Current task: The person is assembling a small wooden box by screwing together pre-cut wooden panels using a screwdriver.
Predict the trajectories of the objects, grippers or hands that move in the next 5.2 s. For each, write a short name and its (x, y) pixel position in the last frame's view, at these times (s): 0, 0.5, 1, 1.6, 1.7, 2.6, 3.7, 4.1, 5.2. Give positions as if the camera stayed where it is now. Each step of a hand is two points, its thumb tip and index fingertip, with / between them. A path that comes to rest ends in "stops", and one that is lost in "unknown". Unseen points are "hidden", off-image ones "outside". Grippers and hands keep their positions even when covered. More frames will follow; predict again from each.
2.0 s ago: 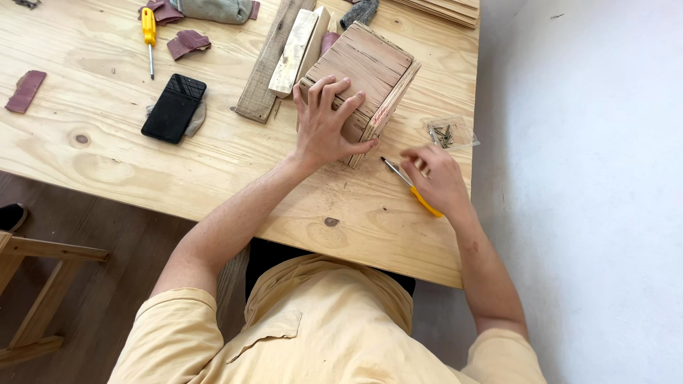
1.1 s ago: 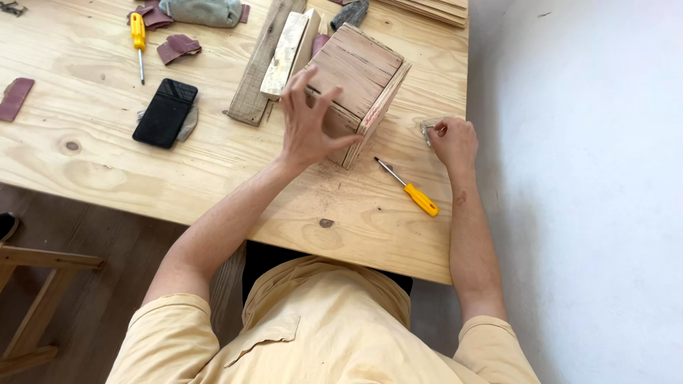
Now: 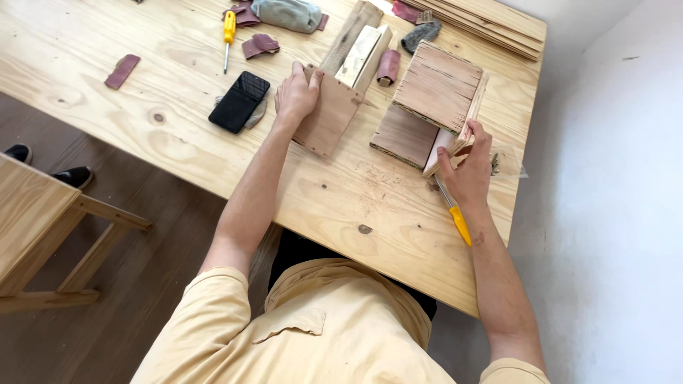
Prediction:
wooden box: (435, 103) (437, 104) (423, 99) (420, 96) stops
square plywood panel with holes: (326, 113) (318, 128) (313, 120) stops
yellow-handled screwdriver: (455, 211) (455, 211) (455, 211) (484, 181) (489, 180) (483, 174) (466, 168) stops
left hand: (318, 67)/(303, 71) (317, 93)/(309, 83) (403, 104)/(381, 74) (417, 126)/(436, 115) (420, 125)/(435, 118) (419, 130)/(435, 119) (404, 117)/(426, 112) (403, 116)/(425, 111) (400, 121)/(427, 111)
right hand: (440, 148)/(466, 121) (441, 149)/(468, 120) (434, 168)/(463, 127) (476, 198)/(477, 186) (486, 192)/(487, 181) (485, 181)/(482, 175) (477, 181)/(472, 173) (475, 184)/(480, 175) (470, 189)/(491, 176)

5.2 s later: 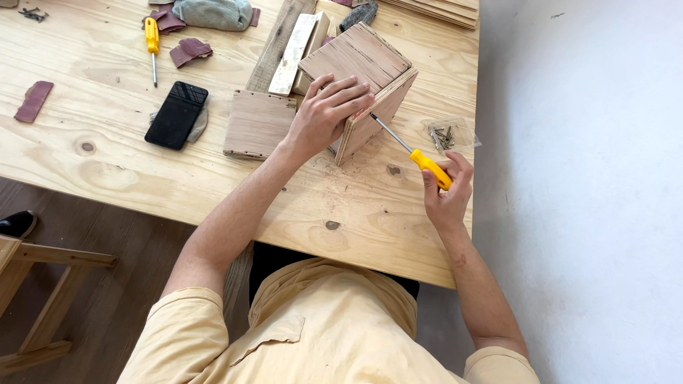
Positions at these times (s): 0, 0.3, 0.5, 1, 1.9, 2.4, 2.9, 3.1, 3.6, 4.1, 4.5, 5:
yellow-handled screwdriver: (416, 156) (416, 155) (419, 154) (420, 152) (420, 155) (417, 156) (420, 154) (419, 154) (419, 179) (415, 184) stops
left hand: (350, 112)/(374, 97) (349, 113)/(373, 97) (350, 114)/(373, 98) (349, 113)/(373, 97) (349, 114)/(373, 98) (348, 113)/(372, 98) (347, 113)/(373, 97) (348, 115)/(372, 98) (355, 108)/(373, 97) (356, 108)/(372, 94) (353, 110)/(374, 99) (365, 70)/(363, 33)
right hand: (429, 168)/(447, 152) (428, 172)/(449, 157) (426, 170)/(450, 159) (434, 169)/(450, 156) (431, 174)/(449, 164) (428, 175)/(439, 160) (446, 168)/(441, 155) (436, 170)/(443, 153) (426, 185)/(429, 179) (372, 105)/(371, 122) (393, 126)/(397, 132) (439, 137)/(440, 140)

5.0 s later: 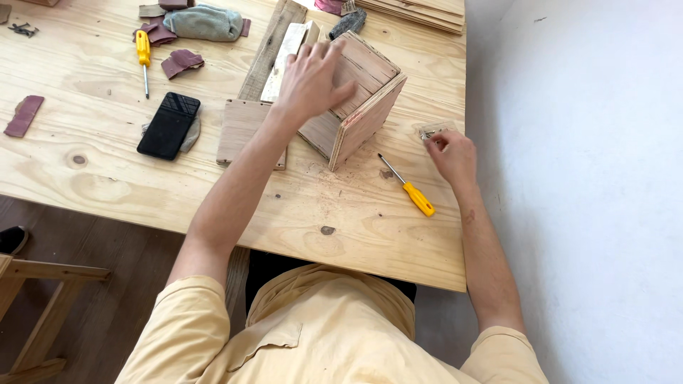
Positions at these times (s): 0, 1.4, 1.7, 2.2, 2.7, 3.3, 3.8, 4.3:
yellow-handled screwdriver: (409, 188) (425, 165) (425, 164) (421, 160) (418, 162) (408, 164) (408, 162) (410, 158)
left hand: (355, 76)/(352, 40) (349, 110)/(314, 82) (350, 109)/(311, 82) (375, 145)/(357, 95) (370, 143)/(356, 96) (361, 143)/(348, 93) stops
right hand: (430, 140)/(432, 142) (429, 172)/(432, 161) (429, 169)/(432, 159) (421, 170)/(424, 160) (422, 173)/(423, 160) (413, 172)/(408, 165) (415, 168)/(409, 160) (420, 169)/(419, 155)

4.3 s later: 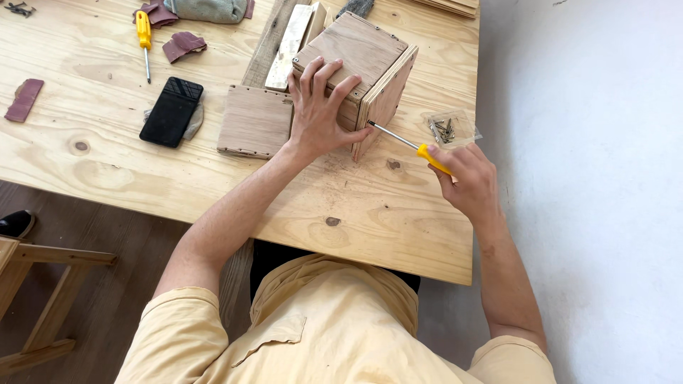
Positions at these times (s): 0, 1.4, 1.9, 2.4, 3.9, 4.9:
yellow-handled screwdriver: (423, 150) (426, 149) (429, 143) (429, 141) (430, 147) (417, 193)
right hand: (432, 162)/(432, 147) (442, 154)/(448, 144) (438, 154)/(455, 138) (443, 157)/(456, 140) (437, 168)/(452, 144) (417, 195)/(426, 189)

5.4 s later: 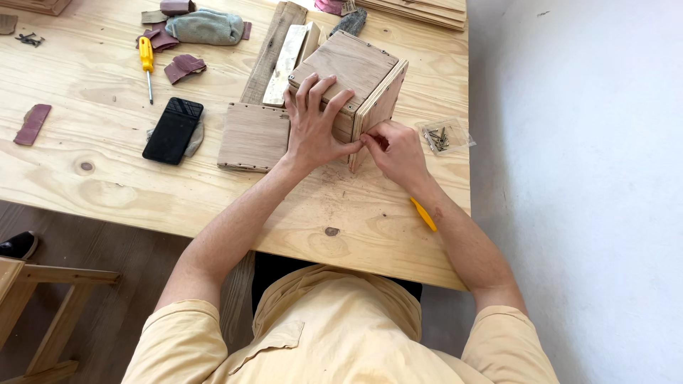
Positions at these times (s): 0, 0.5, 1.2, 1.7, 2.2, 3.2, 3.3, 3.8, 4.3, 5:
yellow-handled screwdriver: (419, 209) (419, 209) (419, 209) (419, 209) (408, 186) (405, 181) (405, 182) (402, 179) (403, 179) (407, 177)
left hand: (362, 139)/(352, 92) (365, 136)/(351, 89) (339, 70)/(333, 74) (323, 89)/(305, 96) (322, 97)/(309, 95) (363, 128)/(343, 80) (375, 143)/(363, 90) (371, 143)/(356, 97) stops
right hand: (362, 136)/(367, 139) (437, 132)/(441, 135) (360, 164)/(384, 115) (376, 170)/(386, 121) (417, 192)/(414, 186) (413, 184)/(409, 182) (413, 183)/(407, 181) (413, 190)/(405, 173) (413, 182)/(417, 173) (421, 180)/(428, 168)

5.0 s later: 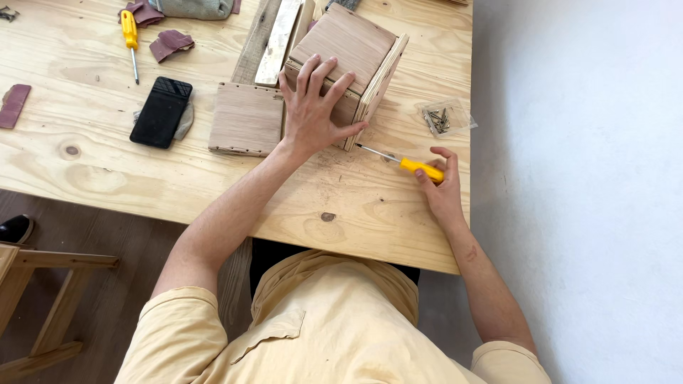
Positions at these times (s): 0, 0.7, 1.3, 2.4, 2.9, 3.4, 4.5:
yellow-handled screwdriver: (406, 163) (405, 164) (405, 164) (415, 180) (415, 180) (408, 160) (406, 160)
right hand: (420, 166)/(428, 152) (430, 160)/(420, 157) (414, 176)/(419, 160) (360, 145)/(359, 149) (438, 121)/(440, 121) (424, 165)/(421, 156) (423, 157)/(412, 162)

